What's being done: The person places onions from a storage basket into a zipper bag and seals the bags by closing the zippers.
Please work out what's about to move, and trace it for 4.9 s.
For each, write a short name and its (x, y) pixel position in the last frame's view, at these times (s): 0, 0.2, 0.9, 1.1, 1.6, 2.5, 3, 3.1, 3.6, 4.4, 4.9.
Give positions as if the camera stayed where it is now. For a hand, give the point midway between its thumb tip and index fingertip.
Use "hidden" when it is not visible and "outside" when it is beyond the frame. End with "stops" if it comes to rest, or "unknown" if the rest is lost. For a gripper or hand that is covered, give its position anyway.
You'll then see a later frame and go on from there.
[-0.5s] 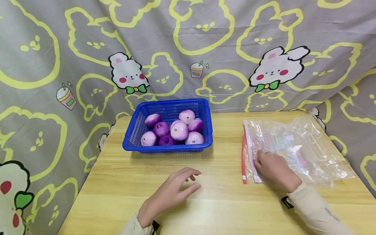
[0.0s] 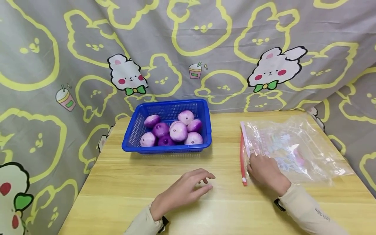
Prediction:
clear zipper bag with lilac zipper: (291, 150) (285, 149) (268, 154) (264, 155) (255, 156) (245, 152) (247, 158) (246, 156) (245, 162) stops
left hand: (214, 184) (215, 180) (228, 162) (229, 162) (230, 165) (212, 152) (215, 151) (217, 152) (211, 153) (210, 153) (198, 146)
right hand: (254, 166) (257, 164) (240, 170) (235, 174) (233, 164) (255, 159) (254, 149) (251, 149) (269, 150) (244, 153) (246, 151)

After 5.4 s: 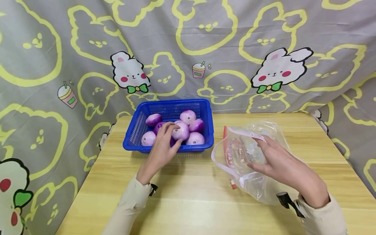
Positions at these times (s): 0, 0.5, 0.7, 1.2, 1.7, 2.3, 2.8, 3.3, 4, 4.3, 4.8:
clear zipper bag with lilac zipper: (247, 163) (249, 161) (249, 162) (249, 162) (249, 162) (251, 164) (253, 164) (254, 161) stops
purple and white onion: (180, 131) (181, 131) (182, 131) (182, 132) (199, 134) (227, 158) (255, 163) (262, 158) stops
left hand: (180, 134) (183, 129) (184, 130) (185, 130) (202, 134) (231, 161) (232, 163) (215, 159) (198, 139) (198, 133) (196, 137)
right hand: (250, 151) (254, 149) (253, 149) (253, 150) (253, 150) (251, 151) (251, 151) (259, 148) stops

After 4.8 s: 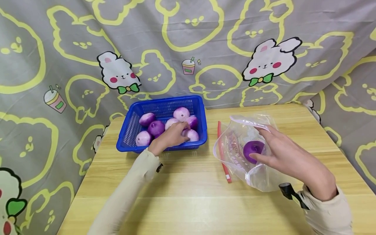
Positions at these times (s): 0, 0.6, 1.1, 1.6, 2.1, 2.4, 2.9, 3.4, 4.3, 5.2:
clear zipper bag with lilac zipper: (247, 153) (247, 155) (248, 154) (249, 154) (251, 154) (253, 154) (253, 151) (254, 151) (254, 153) (253, 155)
purple and white onion: (254, 151) (254, 153) (254, 153) (255, 152) (254, 152) (254, 150) (260, 145) (264, 146) (262, 148) (260, 150)
purple and white onion: (191, 136) (191, 136) (193, 129) (209, 131) (230, 146) (234, 147) (246, 144) (252, 147) (249, 150) (246, 151)
left hand: (190, 134) (189, 135) (193, 126) (207, 131) (229, 146) (233, 147) (228, 151) (211, 144) (190, 124) (194, 126)
right hand: (252, 141) (249, 142) (251, 140) (252, 140) (250, 140) (251, 142) (257, 140) (260, 139) (258, 139) (253, 142)

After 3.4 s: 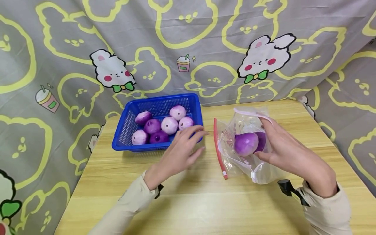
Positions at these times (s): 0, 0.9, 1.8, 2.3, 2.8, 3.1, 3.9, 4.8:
clear zipper bag with lilac zipper: (249, 147) (249, 149) (248, 151) (247, 152) (248, 152) (248, 152) (246, 152) (251, 156)
purple and white onion: (258, 142) (257, 144) (254, 146) (254, 147) (254, 147) (255, 147) (253, 149) (246, 153)
purple and white onion: (246, 144) (244, 147) (241, 148) (240, 148) (241, 149) (241, 149) (239, 148) (234, 150)
purple and white onion: (186, 124) (186, 124) (190, 124) (190, 124) (191, 123) (191, 119) (215, 120) (243, 137)
left hand: (206, 141) (186, 122) (190, 123) (190, 124) (190, 122) (189, 118) (204, 125) (244, 144)
right hand: (255, 135) (253, 135) (248, 138) (247, 139) (249, 138) (250, 138) (250, 134) (247, 133)

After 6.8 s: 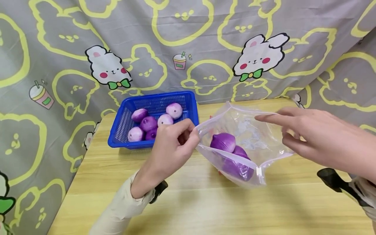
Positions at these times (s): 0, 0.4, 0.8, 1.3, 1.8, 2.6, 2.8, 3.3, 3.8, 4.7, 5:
clear zipper bag with lilac zipper: (242, 144) (236, 147) (234, 153) (232, 155) (232, 156) stops
purple and white onion: (240, 170) (242, 172) (246, 173) (244, 172) (245, 173) (248, 173) stops
purple and white onion: (237, 157) (246, 161) (248, 162) (246, 162) (247, 163) (249, 163) stops
purple and white onion: (223, 145) (232, 148) (237, 152) (237, 152) (238, 150) (240, 149) stops
purple and white onion: (135, 134) (135, 134) (135, 134) (135, 134) (135, 134) (138, 132) (138, 132) (137, 132) (134, 128) (147, 123) (153, 124)
left hand: (194, 137) (198, 133) (197, 136) (176, 137) (160, 132) (140, 125) (139, 128) (139, 129) (137, 125) (149, 119) (157, 121)
right hand: (271, 126) (255, 130) (242, 138) (237, 139) (234, 140) (238, 139) stops

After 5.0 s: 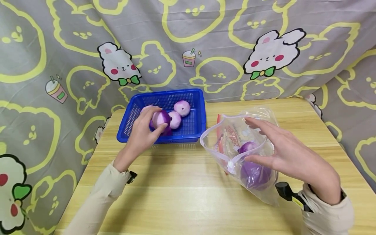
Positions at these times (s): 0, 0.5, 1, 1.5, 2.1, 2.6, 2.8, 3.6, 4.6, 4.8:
purple and white onion: (160, 121) (183, 126) (209, 138) (215, 142) (233, 155) stops
left hand: (164, 118) (185, 127) (209, 141) (218, 143) (210, 146) (195, 142) (190, 142) (172, 130) (163, 122) (164, 125)

